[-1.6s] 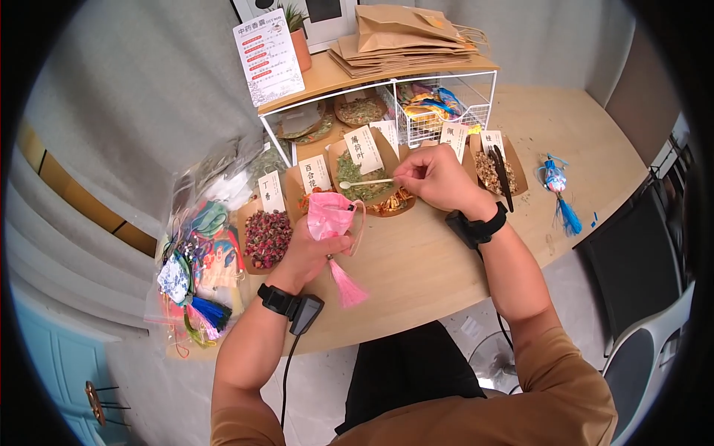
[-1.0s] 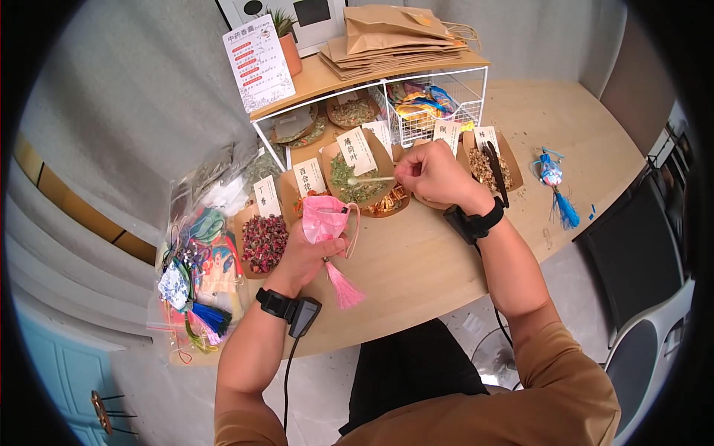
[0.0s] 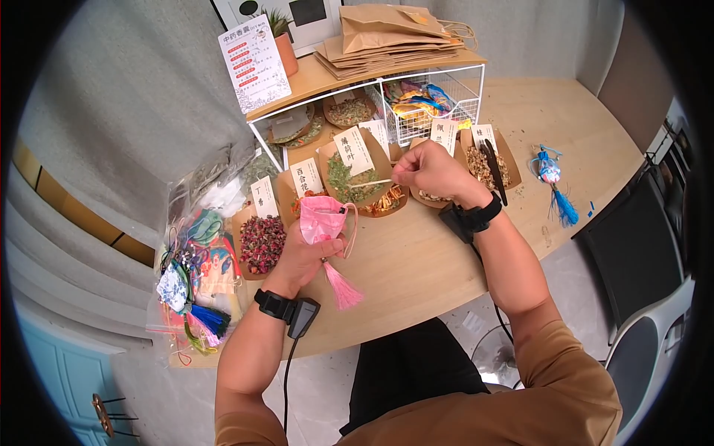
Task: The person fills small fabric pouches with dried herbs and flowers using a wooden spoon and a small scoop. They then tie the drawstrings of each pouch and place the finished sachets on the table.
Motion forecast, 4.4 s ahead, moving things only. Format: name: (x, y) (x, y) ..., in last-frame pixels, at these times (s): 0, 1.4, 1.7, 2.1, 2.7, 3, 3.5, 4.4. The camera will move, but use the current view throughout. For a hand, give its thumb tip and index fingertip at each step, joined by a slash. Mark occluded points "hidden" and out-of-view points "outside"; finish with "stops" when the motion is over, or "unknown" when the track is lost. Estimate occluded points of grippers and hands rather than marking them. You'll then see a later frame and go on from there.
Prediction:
small pale long-handled spoon: (369, 183) (356, 190) (353, 192) (359, 163) (377, 166) (378, 184) (372, 184) (368, 175)
right hand: (400, 178)/(399, 179) (396, 180)/(392, 178) (394, 181)/(388, 175) (399, 165)/(396, 163) (410, 168)/(409, 168) (410, 178)/(409, 177) (402, 178)/(398, 179) (395, 170)/(397, 170)

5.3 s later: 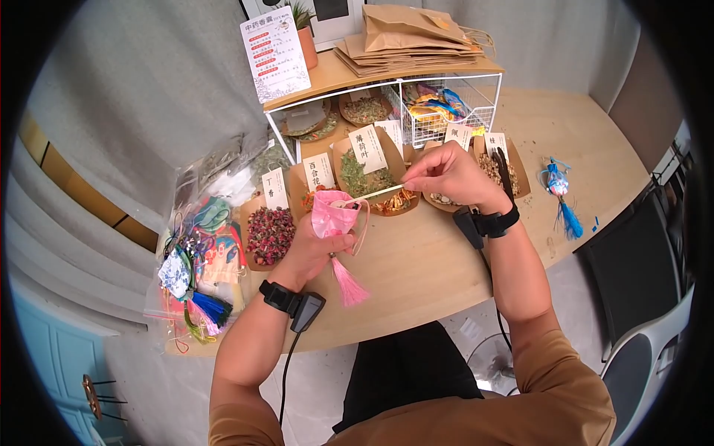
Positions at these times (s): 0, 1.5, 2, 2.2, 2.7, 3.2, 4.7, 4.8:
small pale long-handled spoon: (369, 195) (387, 178) (382, 181) (381, 179) (381, 168) (371, 192) (385, 180) (386, 183)
right hand: (409, 185)/(404, 181) (417, 176)/(417, 173) (411, 177)/(410, 178) (412, 176)/(409, 177) (411, 167)/(412, 166) (410, 182)/(406, 178) (415, 178)/(413, 176) (414, 180)/(413, 177)

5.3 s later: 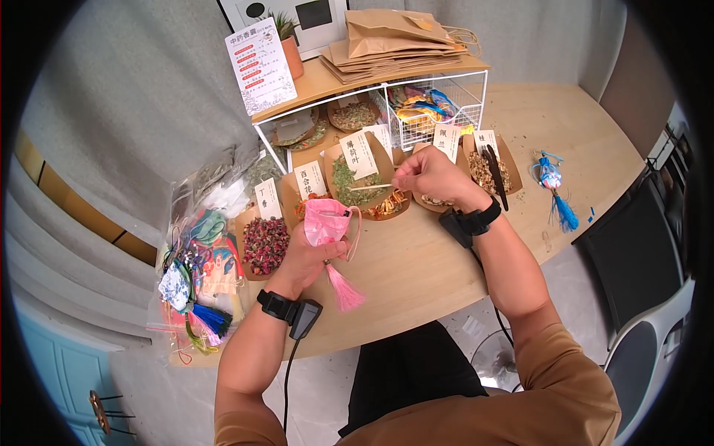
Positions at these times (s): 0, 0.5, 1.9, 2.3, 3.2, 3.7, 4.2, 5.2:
right hand: (397, 183)/(397, 184) (396, 178)/(399, 178) (400, 175)/(399, 173) (406, 178)/(406, 178) (403, 185)/(402, 184) (400, 178)/(400, 176) (403, 173)/(403, 172) (412, 181)/(412, 179)

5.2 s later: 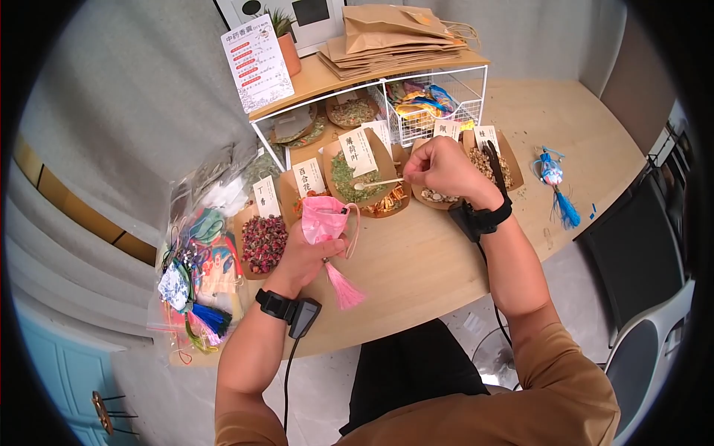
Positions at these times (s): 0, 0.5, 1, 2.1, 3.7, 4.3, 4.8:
small pale long-handled spoon: (379, 183) (375, 187) (370, 180) (352, 187) (374, 184) (371, 178) (360, 178)
right hand: (411, 177)/(412, 175) (403, 183)/(403, 183) (399, 178)/(398, 177) (395, 180)/(392, 175) (404, 179)/(403, 178) (401, 175)/(399, 175) (400, 173)/(398, 173)

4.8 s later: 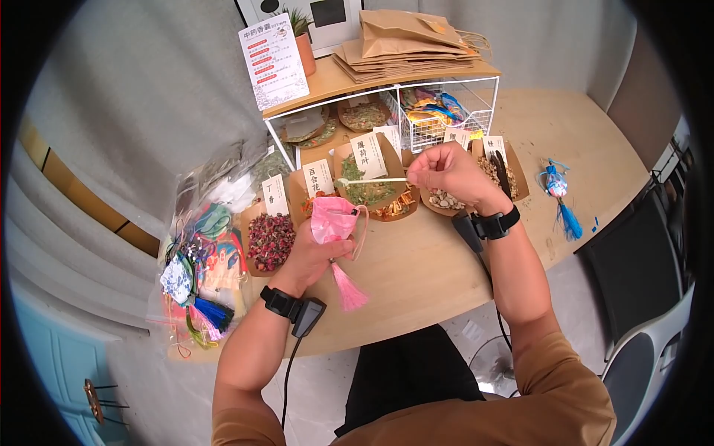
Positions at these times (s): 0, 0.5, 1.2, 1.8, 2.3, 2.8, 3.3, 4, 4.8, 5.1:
pink fabric pouch with tassel: (332, 221) (331, 221) (328, 221) (335, 241) (326, 230) (321, 225) (325, 221) stops
small pale long-handled spoon: (371, 181) (367, 200) (384, 164) (373, 178) (382, 179) (386, 189) (382, 182) (366, 191) (384, 175) (386, 186)
left hand: (351, 244)/(347, 217) (350, 243)/(347, 215) (348, 244)/(346, 216) (352, 269)/(353, 227) (348, 264)/(346, 226) (347, 252)/(345, 223) (348, 249)/(346, 217) (348, 243)/(348, 216) (347, 249)/(346, 214) (347, 249)/(345, 213)

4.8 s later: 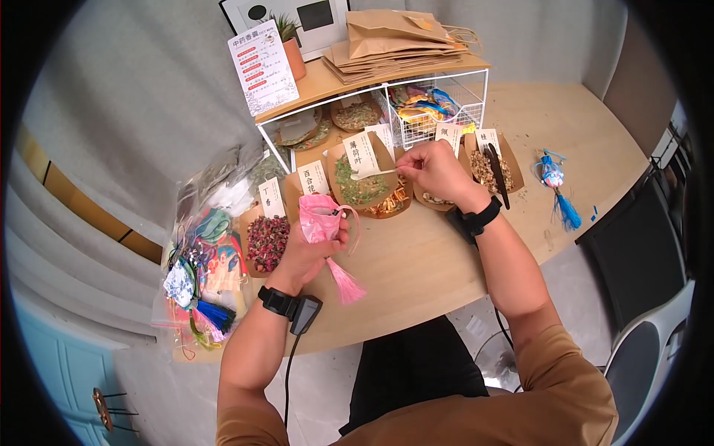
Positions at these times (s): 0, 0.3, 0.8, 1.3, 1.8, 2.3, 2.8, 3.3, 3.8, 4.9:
small pale long-handled spoon: (375, 173) (377, 184) (375, 186) (375, 176) (357, 188) (365, 161) (361, 159) (371, 174) stops
right hand: (403, 169)/(403, 166) (407, 175)/(405, 173) (402, 180)/(402, 180) (406, 173)/(403, 175) (397, 178)/(395, 176) (397, 163)/(397, 158) (388, 157)/(388, 154) (396, 168)/(394, 165) (405, 167)/(406, 166) (399, 173)/(401, 174)

